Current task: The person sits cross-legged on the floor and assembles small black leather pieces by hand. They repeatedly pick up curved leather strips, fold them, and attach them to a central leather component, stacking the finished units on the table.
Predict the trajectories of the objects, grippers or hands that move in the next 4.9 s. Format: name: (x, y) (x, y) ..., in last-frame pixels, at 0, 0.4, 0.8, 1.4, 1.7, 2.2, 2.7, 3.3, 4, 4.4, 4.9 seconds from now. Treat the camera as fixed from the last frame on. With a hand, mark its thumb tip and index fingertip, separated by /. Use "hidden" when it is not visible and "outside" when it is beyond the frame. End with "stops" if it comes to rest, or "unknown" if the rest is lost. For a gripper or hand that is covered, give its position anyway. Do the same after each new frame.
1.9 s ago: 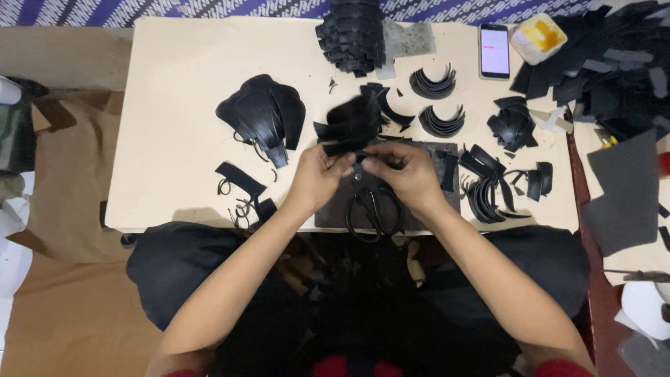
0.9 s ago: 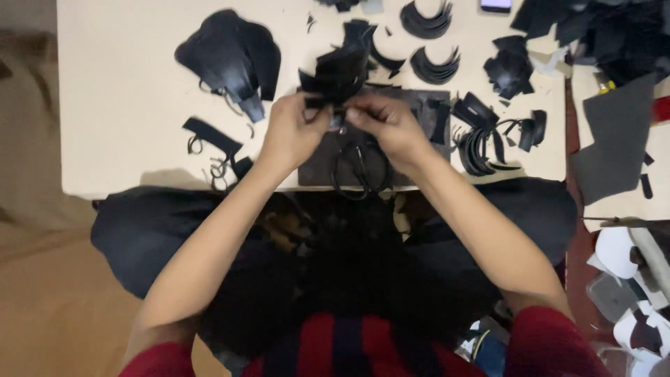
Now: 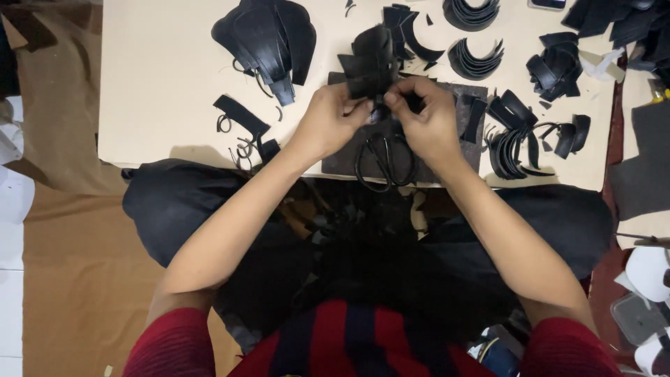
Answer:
black leather piece with woven cross strips: (370, 71) (376, 57) (375, 58) (378, 36) (381, 43) (382, 42) (375, 56) (369, 51) (365, 60) (365, 74) (386, 46)
left hand: (375, 103)/(373, 105) (373, 95)/(377, 88) (379, 98)/(373, 74) (365, 79)/(369, 73) (367, 86)/(368, 79) (372, 71)/(373, 71) (366, 76)/(361, 85) (373, 80)/(376, 66) (380, 90)/(338, 104) (380, 73)/(377, 65) (385, 90)/(376, 76)
right hand: (388, 91)/(391, 91) (386, 95)/(406, 87) (384, 95)/(397, 84) (408, 91)/(402, 63) (391, 93)/(391, 83) (401, 83)/(395, 78) (399, 83)/(393, 79) (393, 88)/(395, 90) (394, 90)/(400, 91) (376, 98)/(384, 94) (394, 80)/(403, 91)

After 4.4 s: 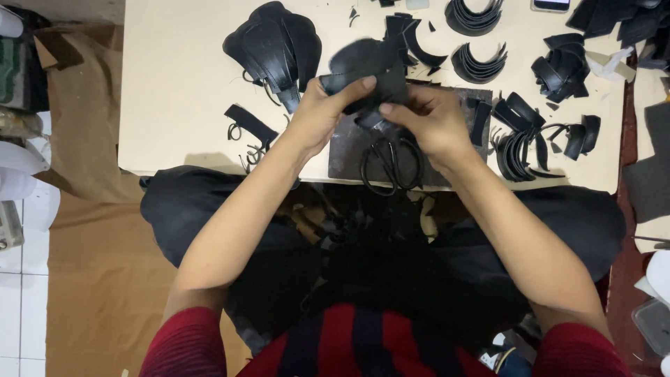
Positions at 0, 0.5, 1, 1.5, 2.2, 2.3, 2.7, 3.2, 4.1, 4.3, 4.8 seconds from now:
black leather piece with woven cross strips: (366, 81) (386, 53) (384, 51) (380, 46) (381, 58) (381, 58) (379, 61) (375, 62) (379, 7) outside outside
left hand: (380, 79)/(378, 72) (386, 95)/(377, 82) (381, 88)/(376, 80) (392, 107)/(380, 68) (385, 95)/(374, 74) (380, 95)/(369, 76) (384, 94)/(371, 79) (371, 87)/(360, 82) (353, 97)/(358, 89) (353, 95)/(358, 92) (341, 85)/(342, 82)
right hand: (378, 103)/(386, 99) (395, 86)/(405, 96) (394, 84)/(400, 84) (391, 88)/(398, 76) (389, 96)/(405, 76) (387, 95)/(403, 77) (377, 103)/(390, 90) (383, 94)/(394, 79) (390, 40)/(392, 27) outside (404, 55)/(409, 42)

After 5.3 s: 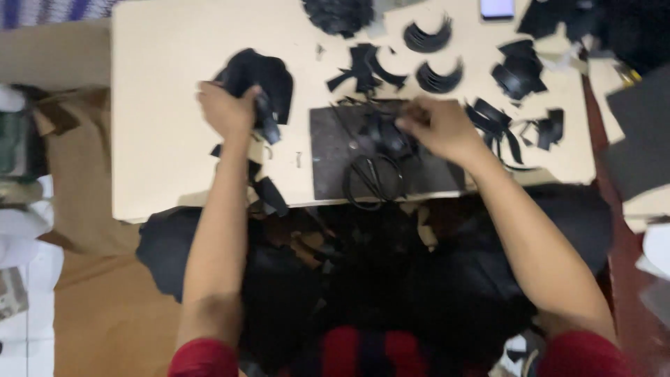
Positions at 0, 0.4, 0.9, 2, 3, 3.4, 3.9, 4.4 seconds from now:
tapered black leather base piece: (249, 94) (357, 112) (365, 130) (356, 127) (348, 122) (358, 130) (357, 142) (352, 126)
left hand: (256, 89)/(218, 86) (378, 141)/(364, 108) (364, 115)/(368, 119) (361, 127)/(357, 117) (347, 117)/(347, 111) (359, 119)/(361, 118) (353, 134)/(353, 129) (353, 123)/(352, 118)
right hand: (400, 123)/(405, 114) (370, 104)/(377, 109) (371, 100)/(364, 113) (361, 125)/(364, 121) (363, 127)/(354, 115) (365, 129)/(366, 123) (362, 145)/(366, 139) (365, 124)/(368, 111)

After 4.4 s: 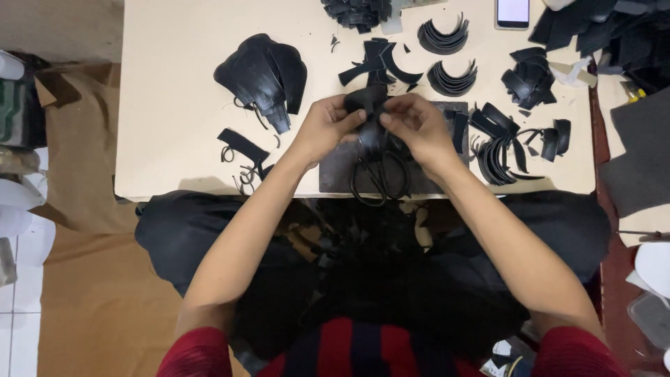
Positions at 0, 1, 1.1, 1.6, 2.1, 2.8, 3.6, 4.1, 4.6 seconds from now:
tapered black leather base piece: (368, 117) (383, 143) (382, 141) (371, 130) (370, 138) (374, 121) (322, 76) (326, 45) (335, 71)
left hand: (370, 114)/(370, 110) (383, 134)/(383, 132) (383, 134)/(383, 132) (369, 121)/(368, 125) (371, 128)/(370, 130) (376, 114)/(377, 108) (319, 70)/(321, 65) (318, 36)/(323, 29) (330, 66)/(328, 58)
right hand: (382, 116)/(386, 104) (391, 137)/(395, 120) (389, 137)/(395, 120) (376, 121)/(380, 116) (374, 131)/(378, 120) (381, 114)/(384, 99) (406, 66)/(405, 64) (379, 42)/(379, 42) (448, 96)/(448, 71)

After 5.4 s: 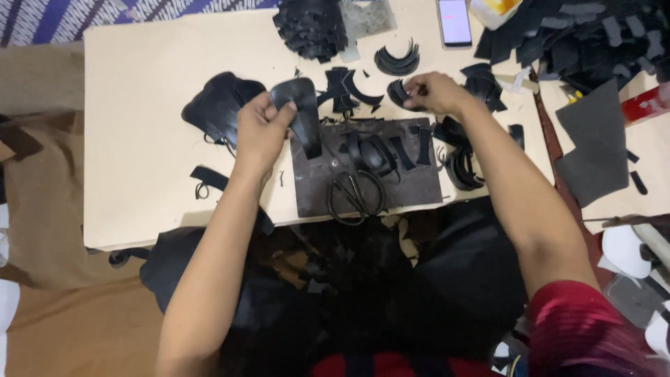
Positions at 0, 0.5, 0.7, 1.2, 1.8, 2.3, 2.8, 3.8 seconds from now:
tapered black leather base piece: (299, 110) (297, 114) (295, 114) (295, 114) (296, 113) (295, 112) (317, 111) (333, 120)
bunch of curved black leather strips: (402, 94) (407, 92) (410, 94) (418, 96) (407, 98) stops
single black leather strip: hidden hidden hidden hidden hidden (338, 83) (351, 53) (362, 130)
left hand: (297, 106)/(295, 95) (289, 106)/(270, 125) (286, 107)/(260, 126) (287, 108)/(269, 126) (285, 111)/(287, 102) (290, 108)/(290, 97) (309, 106)/(312, 92) (334, 122)/(332, 116)
right hand: (404, 107)/(405, 93) (419, 108)/(410, 90) (422, 109)/(412, 95) (430, 116)/(420, 95) (328, 109)/(322, 97) (320, 96)/(320, 94) (353, 66)/(365, 60) (350, 125)/(350, 114)

